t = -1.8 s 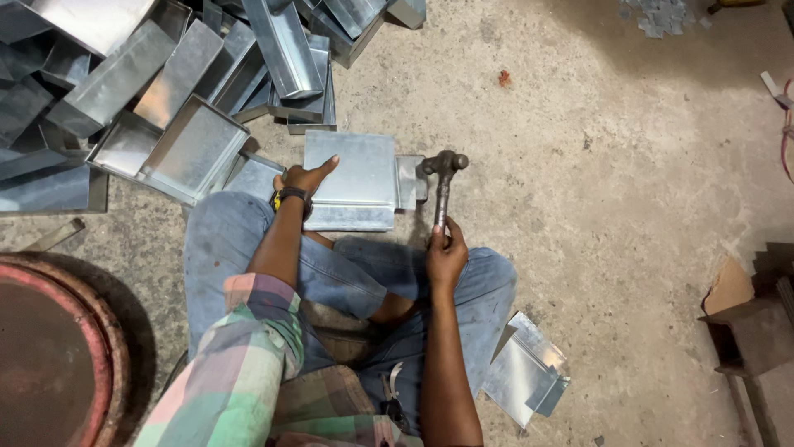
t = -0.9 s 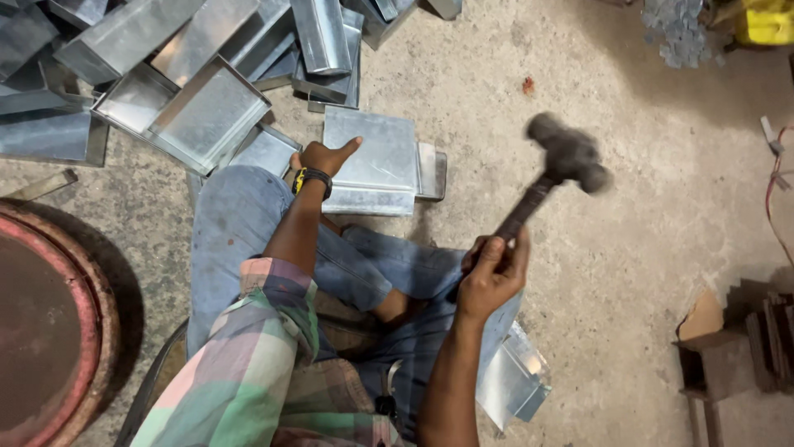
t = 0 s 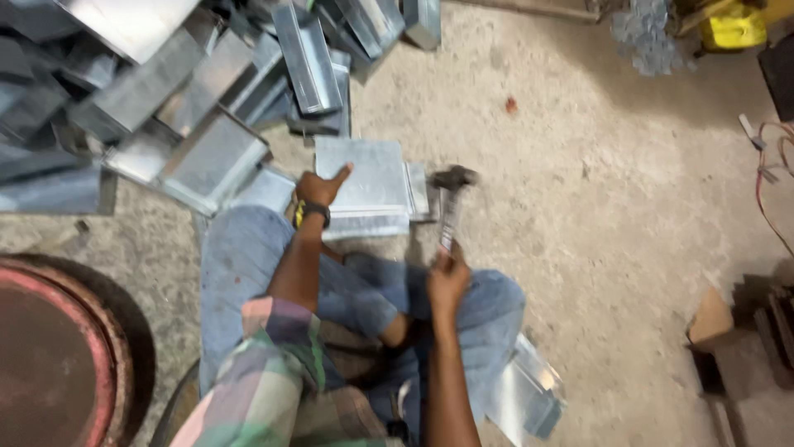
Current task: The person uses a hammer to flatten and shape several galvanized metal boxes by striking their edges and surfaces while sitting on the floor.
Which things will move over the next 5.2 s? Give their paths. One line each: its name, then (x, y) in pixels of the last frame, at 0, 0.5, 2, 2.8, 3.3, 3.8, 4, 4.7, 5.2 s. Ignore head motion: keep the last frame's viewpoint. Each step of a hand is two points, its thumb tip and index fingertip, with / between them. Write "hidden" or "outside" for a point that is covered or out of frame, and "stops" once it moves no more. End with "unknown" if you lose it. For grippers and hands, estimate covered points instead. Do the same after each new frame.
ball-peen hammer: (448, 214) (424, 223) (521, 262) (428, 225) (433, 210) (420, 218) (473, 203) (514, 195) (483, 192)
right hand: (441, 244)/(450, 234) (427, 252)/(439, 246) (466, 279)/(458, 270) (425, 251)/(426, 259) (431, 241)/(431, 249) (422, 245)/(420, 250) (456, 256)/(446, 262) (468, 259)/(470, 244) (462, 258)/(458, 247)

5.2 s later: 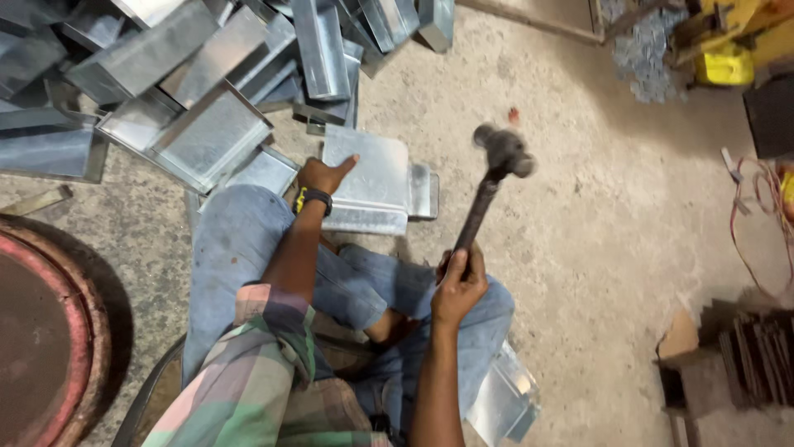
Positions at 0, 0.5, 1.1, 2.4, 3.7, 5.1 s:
ball-peen hammer: (485, 195) (460, 201) (455, 232) (508, 259) (519, 238) (552, 264)
right hand: (459, 257)/(456, 246) (443, 258)/(446, 247) (432, 273)/(431, 265) (481, 290)/(476, 282) (480, 283)/(467, 281) (487, 290)/(474, 285)

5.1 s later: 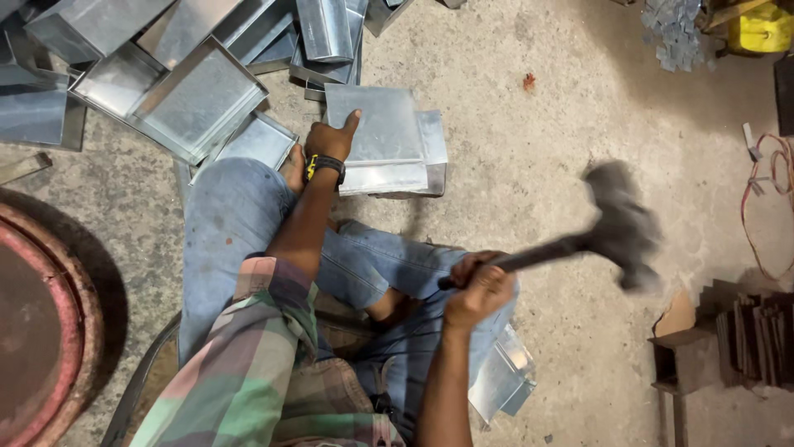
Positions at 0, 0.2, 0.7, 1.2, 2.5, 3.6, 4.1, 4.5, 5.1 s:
ball-peen hammer: (564, 247) (434, 198) (426, 197) (452, 200) (447, 215) (386, 202) (424, 202) (432, 204) (530, 250)
flattened galvanized metal sheet: (378, 140) (378, 134) (377, 136) (382, 136) (400, 140) (406, 139) (400, 143) (387, 140) (451, 176)
left hand: (362, 113)/(326, 133) (363, 109)/(327, 127) (363, 112)/(327, 130) (365, 110)/(330, 128) (343, 119)/(347, 129) (349, 120)/(354, 131) (347, 117)/(348, 125) (338, 115)/(339, 119) (424, 187)/(421, 178)
right hand: (493, 271)/(479, 264) (437, 232)/(433, 236) (424, 227)/(424, 232) (439, 247)/(430, 251) (416, 251)/(409, 252) (390, 245)/(387, 243) (419, 243)/(416, 244) (425, 247)/(422, 250) (500, 280)/(480, 283)

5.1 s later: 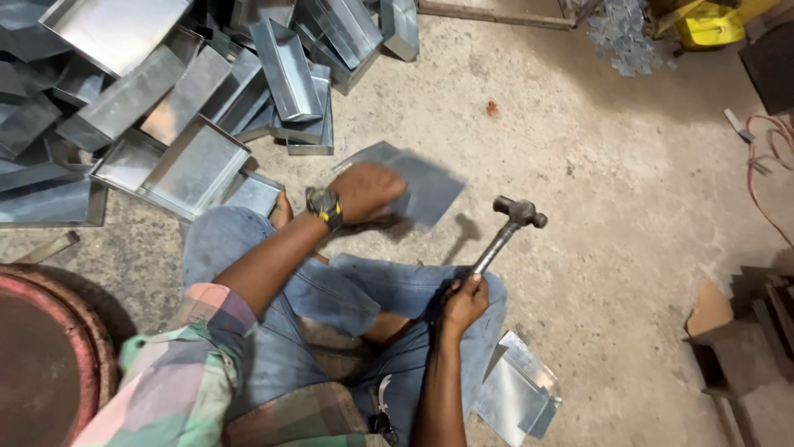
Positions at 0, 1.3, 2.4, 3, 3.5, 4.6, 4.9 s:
ball-peen hammer: (499, 242) (417, 198) (412, 200) (414, 221) (422, 206) (420, 205) (439, 203)
flattened galvanized metal sheet: (409, 186) (362, 188) (352, 175) (353, 186) (356, 182) (364, 191) (366, 196)
left hand: (389, 200)/(384, 193) (316, 167)/(315, 172) (309, 170)/(297, 159) (306, 171)/(293, 155) (310, 174)/(301, 160) (323, 178)/(317, 163) (321, 179)/(317, 165)
right hand: (478, 275)/(460, 281) (413, 234)/(419, 227) (413, 239)/(419, 230) (413, 257)/(419, 248) (416, 249)/(422, 241) (414, 241)/(424, 228) (423, 238)/(437, 224)

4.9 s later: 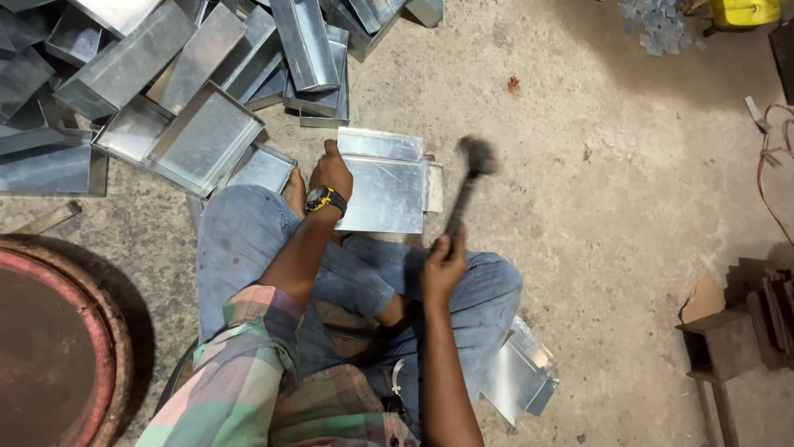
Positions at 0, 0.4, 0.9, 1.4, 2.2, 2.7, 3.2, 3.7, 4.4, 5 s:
ball-peen hammer: (463, 196) (457, 200) (455, 196) (439, 205) (409, 196) (408, 186) (412, 184) (416, 192) (418, 195) (406, 195)
flattened galvanized metal sheet: (382, 181) (378, 176) (382, 180) (382, 183) (390, 208) (390, 208) (391, 209) (387, 207) (384, 202) (381, 199)
left hand: (335, 162)/(331, 147) (331, 160)/(326, 144) (334, 161)/(331, 147) (346, 151)/(335, 150) (347, 181)/(345, 171) (346, 185)/(342, 173) (346, 185)/(343, 170) (345, 186)/(340, 169) (339, 183)/(333, 168) (337, 181)/(332, 168)
right hand: (444, 232)/(459, 218) (443, 238)/(454, 224) (441, 236)/(459, 215) (434, 246)/(446, 225) (415, 237)/(426, 213) (408, 229)/(418, 204) (411, 240)/(424, 216) (411, 245)/(421, 223) (414, 238)/(426, 215) (407, 242)/(417, 222)

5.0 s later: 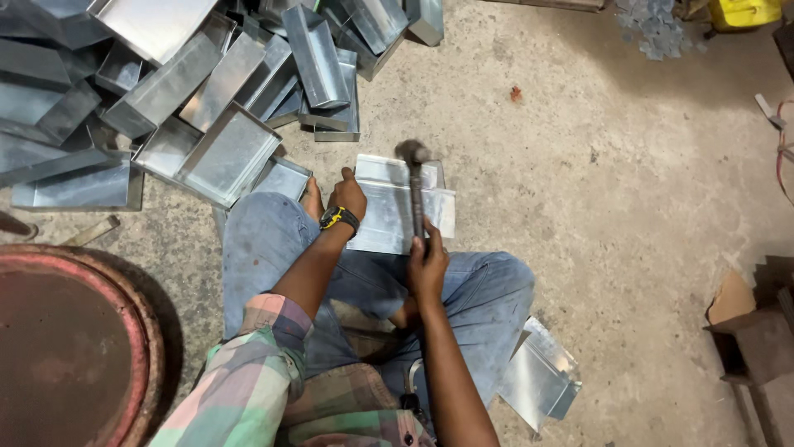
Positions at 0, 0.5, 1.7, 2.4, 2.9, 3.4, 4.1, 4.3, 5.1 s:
ball-peen hammer: (416, 194) (505, 204) (483, 208) (358, 210) (361, 219) (405, 215) (476, 204) (535, 197) (525, 212)
flattened galvanized metal sheet: (396, 205) (392, 204) (499, 195) stops
galvanized metal sheet with raised flaps: (538, 374) (538, 374) (538, 374) (580, 292) (416, 185) (400, 178) (381, 165) (385, 161) (384, 158)
left hand: (352, 187)/(347, 175) (354, 165)/(343, 178) (463, 164)/(478, 172) (316, 156)/(355, 175) (317, 159)/(362, 173) (388, 179)/(389, 173) (366, 128)/(359, 119) (363, 129)/(360, 116) (356, 130)/(355, 116)
right hand: (419, 238)/(427, 219) (492, 247)/(503, 231) (482, 265)/(491, 248) (559, 301)/(566, 314) (372, 190)/(374, 198) (409, 249)/(400, 255) (467, 243)/(464, 240) (494, 239)/(490, 235) (483, 234)/(482, 227)

